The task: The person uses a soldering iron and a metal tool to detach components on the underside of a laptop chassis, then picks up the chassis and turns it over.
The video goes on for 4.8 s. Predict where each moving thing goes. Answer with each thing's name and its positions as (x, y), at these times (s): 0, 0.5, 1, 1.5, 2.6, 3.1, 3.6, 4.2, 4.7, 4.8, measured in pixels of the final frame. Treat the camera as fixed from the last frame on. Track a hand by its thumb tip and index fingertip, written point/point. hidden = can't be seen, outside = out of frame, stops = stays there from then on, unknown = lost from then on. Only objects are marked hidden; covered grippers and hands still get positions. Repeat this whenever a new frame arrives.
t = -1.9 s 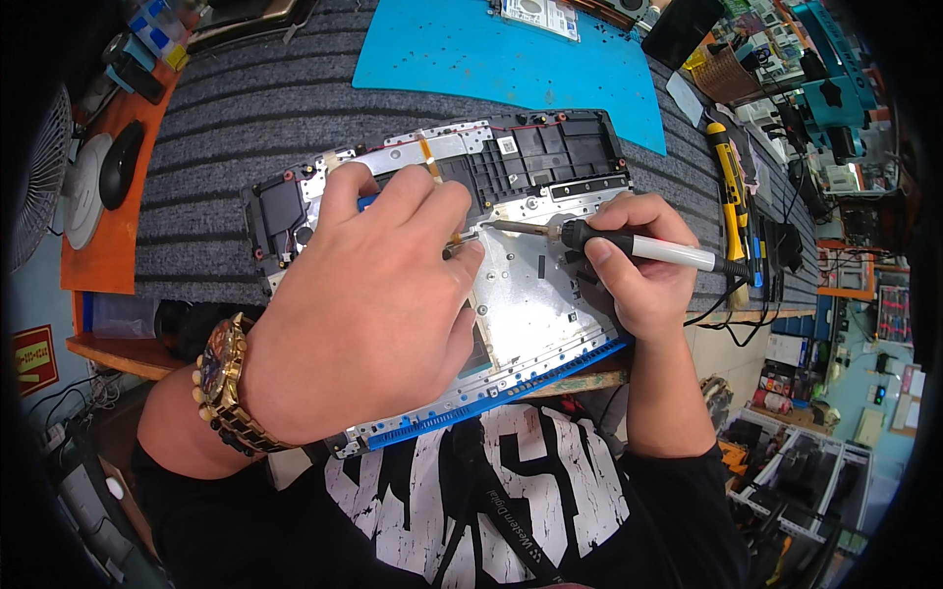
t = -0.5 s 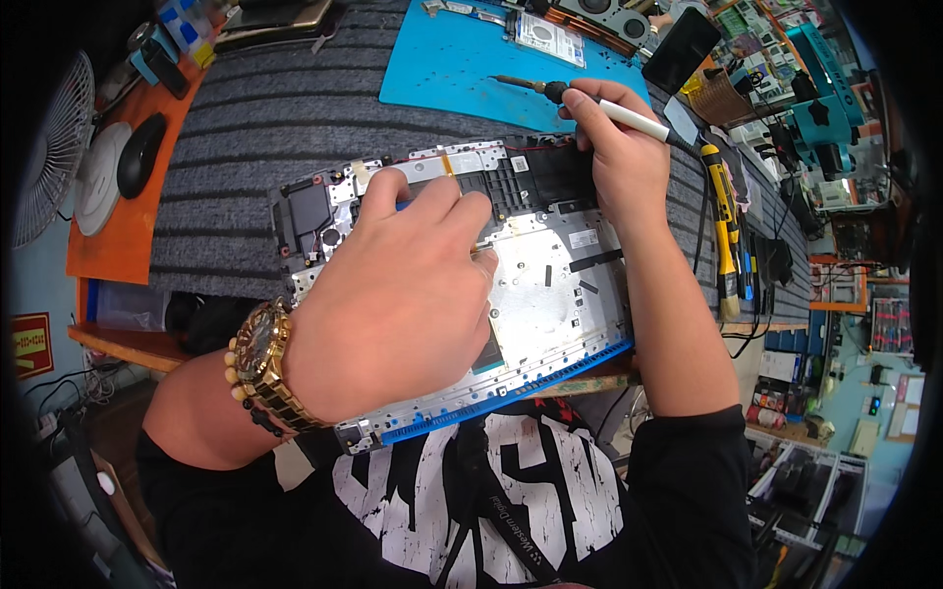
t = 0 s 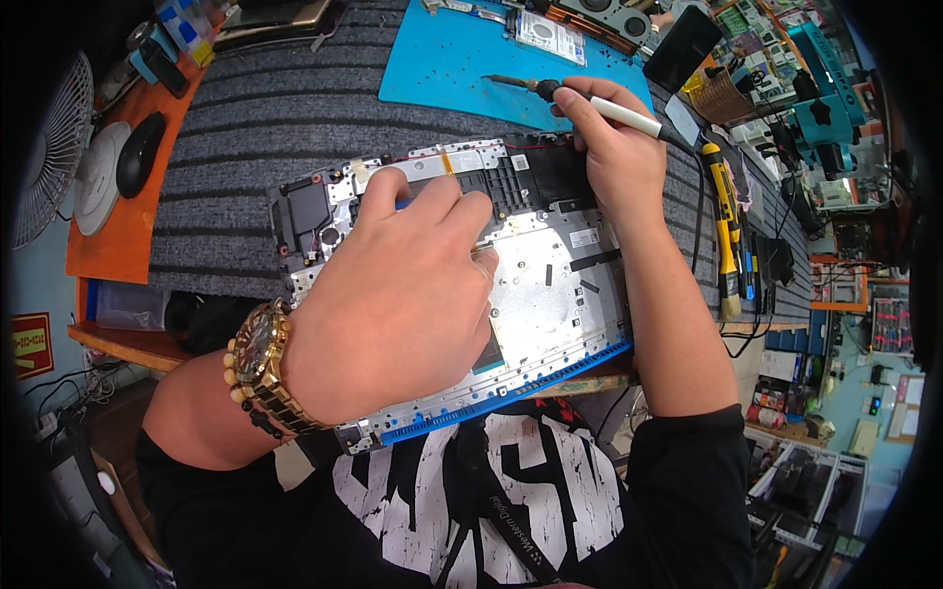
soldering iron with white handle: (578, 97) (594, 104) (614, 241) (608, 247) stops
right hand: (556, 91)/(559, 84) (580, 94)/(575, 88) (606, 238)/(610, 229) (598, 246)/(605, 235) (596, 249)/(604, 237) stops

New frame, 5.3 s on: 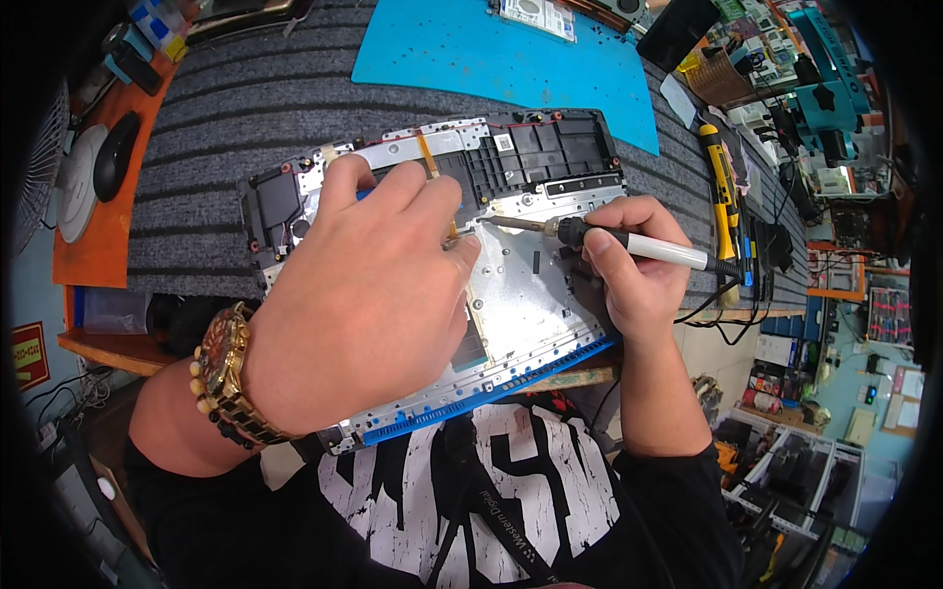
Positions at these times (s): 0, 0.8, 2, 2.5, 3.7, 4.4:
soldering iron with white handle: (595, 236) (530, 205) (705, 188) (695, 187) (823, 366) (791, 281)
laptop chassis with keyboard: (455, 269) (461, 273) (456, 245) stops
left hand: (441, 287)/(461, 255) (444, 290)/(458, 253) (378, 154)/(400, 149) (300, 39)/(311, 57) (148, 227)/(157, 211) (174, 236)/(177, 220)
right hand: (586, 237)/(593, 221) (504, 387)/(507, 243) (677, 155)/(678, 134) (677, 152)/(677, 134) (807, 322)/(809, 315) (783, 244)/(773, 244)

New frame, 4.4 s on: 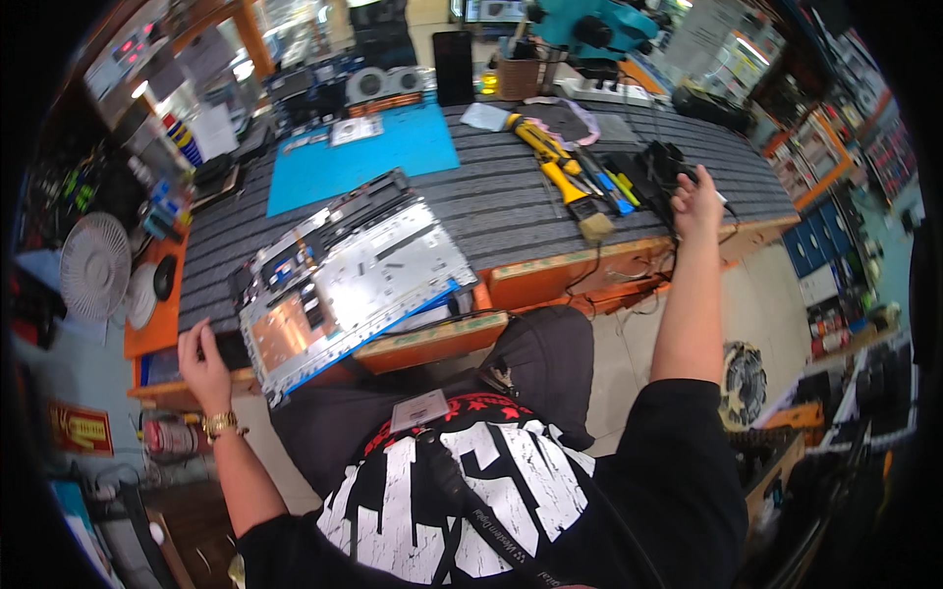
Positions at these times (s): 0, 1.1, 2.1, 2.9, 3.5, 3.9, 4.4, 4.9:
laptop chassis with keyboard: (346, 280) (346, 280) (346, 280) (346, 280) (342, 290) (344, 286) (349, 273) (397, 288)
left hand: (202, 330)/(204, 322) (207, 356)/(203, 346) (210, 336)/(207, 327) (145, 304)/(138, 295) (146, 302)/(137, 293) (168, 294)/(164, 284) (225, 270)/(229, 260) (317, 233)/(327, 241)
right hand: (698, 162)/(691, 171) (644, 86)/(652, 86) (693, 173)/(683, 164) (500, 380)/(486, 366) (422, 324)/(409, 336) (408, 299)/(403, 325) (405, 288)/(387, 300) (473, 271)/(456, 288)

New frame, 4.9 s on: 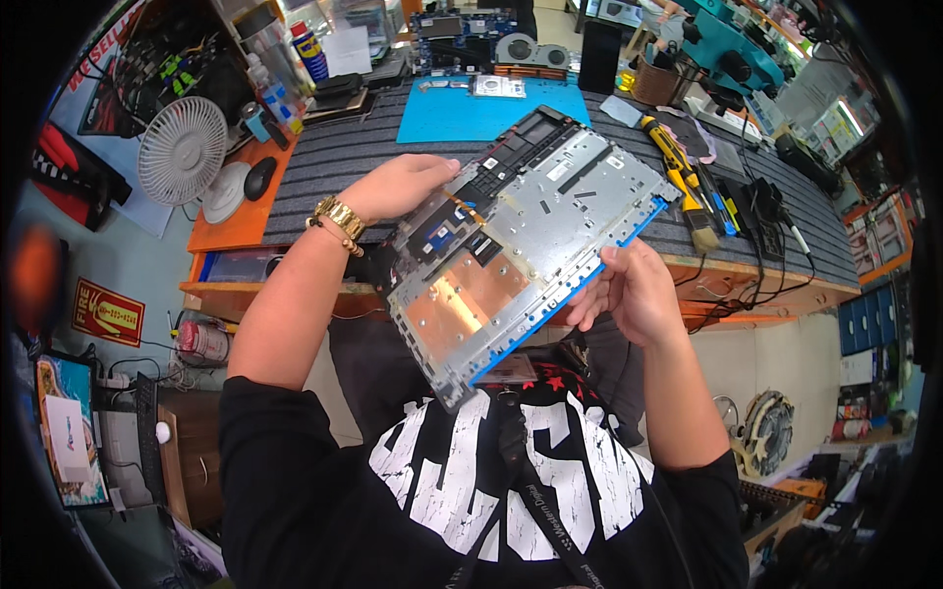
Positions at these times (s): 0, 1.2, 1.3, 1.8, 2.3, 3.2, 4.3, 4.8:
laptop chassis with keyboard: (516, 243) (552, 240) (548, 244) (562, 288) (507, 111) (456, 83) (458, 100) (520, 88)
left hand: (453, 170)/(453, 181) (447, 260)/(447, 167) (450, 260)/(419, 137) (427, 265)/(426, 230) (422, 187)/(399, 202) (403, 125)/(380, 157) (371, 106)/(360, 147) (418, 166)/(379, 173)
right hand: (605, 244)/(581, 256) (609, 166)/(591, 166) (607, 167)/(585, 171) (610, 205)/(600, 211) (618, 114)/(619, 155) (540, 97)/(553, 84) (550, 98)/(562, 74) (631, 73)/(550, 66)

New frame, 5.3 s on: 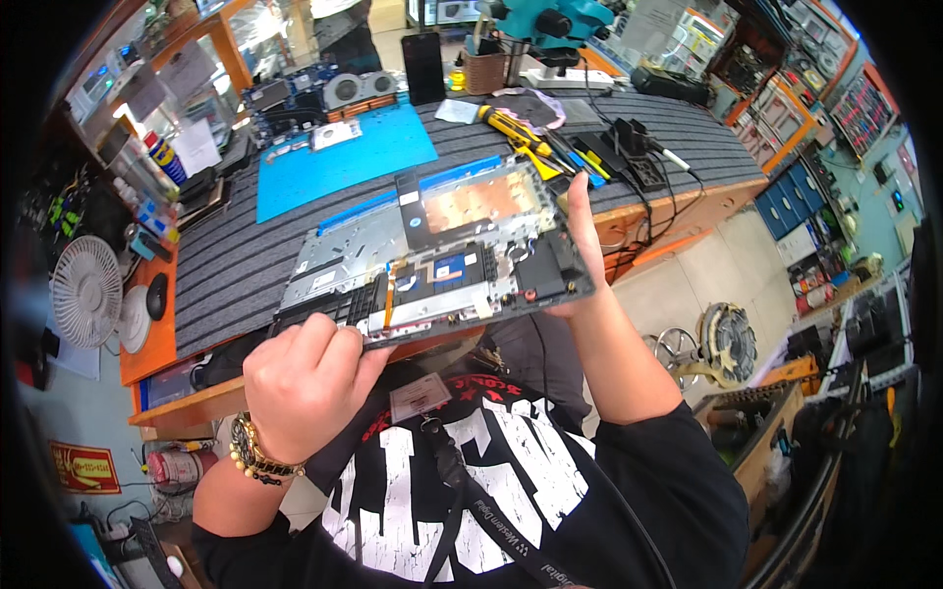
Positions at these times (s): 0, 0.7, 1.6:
laptop chassis with keyboard: (435, 253) (540, 188) (760, 182)
left hand: (372, 350)/(346, 349) (517, 486)/(532, 455) (235, 326)/(224, 313)
right hand: (567, 178)/(487, 188) (704, 220)/(672, 203) (786, 214)/(778, 202)

